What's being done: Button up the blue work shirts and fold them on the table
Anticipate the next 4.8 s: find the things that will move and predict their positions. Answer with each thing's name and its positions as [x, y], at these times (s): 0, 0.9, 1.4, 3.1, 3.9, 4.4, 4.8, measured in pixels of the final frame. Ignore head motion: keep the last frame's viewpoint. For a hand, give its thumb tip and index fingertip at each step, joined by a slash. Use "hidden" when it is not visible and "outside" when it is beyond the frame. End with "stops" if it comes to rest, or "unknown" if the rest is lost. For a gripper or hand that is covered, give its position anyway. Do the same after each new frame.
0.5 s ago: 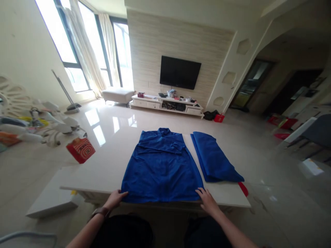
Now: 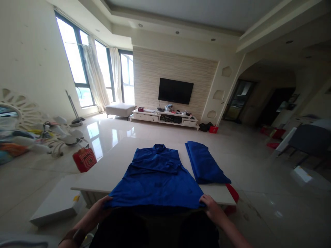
blue work shirt: [158, 179] [156, 191] [156, 180] [169, 193] [202, 158] [202, 161] [199, 161]
left hand: [115, 198]/[114, 198] [103, 186]/[100, 188] [147, 174]/[147, 168] [135, 161]/[132, 161] [178, 154]/[178, 154] [168, 177]/[169, 180] [165, 179]/[168, 181]
right hand: [209, 210]/[199, 204] [212, 203]/[204, 194] [175, 180]/[176, 173] [215, 196]/[213, 196] [206, 169]/[203, 168] [196, 176]/[201, 169] [198, 177]/[197, 173]

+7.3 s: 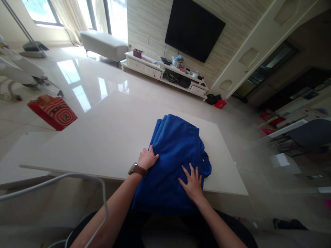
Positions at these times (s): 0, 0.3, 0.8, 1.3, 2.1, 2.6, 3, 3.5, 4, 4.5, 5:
blue work shirt: [175, 164] [174, 158] [155, 143] [138, 130] [114, 112] stops
folded blue work shirts: [157, 128] [155, 127] [116, 184] [102, 162] [81, 129] hidden hidden hidden hidden hidden hidden
left hand: [158, 154]/[151, 147] [157, 151]/[152, 143] [160, 146]/[159, 138] [139, 138]/[139, 132] [128, 144]/[127, 140] [133, 157]/[131, 148] [131, 157]/[129, 148] stops
right hand: [180, 177]/[183, 166] [175, 173]/[178, 163] [159, 155]/[162, 146] unknown

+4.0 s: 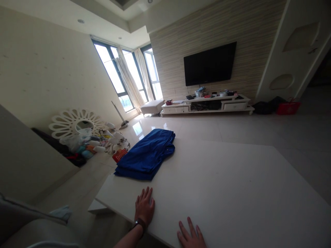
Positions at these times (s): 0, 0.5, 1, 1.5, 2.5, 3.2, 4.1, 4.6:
right hand: [183, 243]/[174, 235] [182, 242]/[174, 234] [186, 244]/[174, 234] outside/[175, 233] outside/[175, 233] outside/[175, 234] outside/[173, 234] outside/[174, 235]

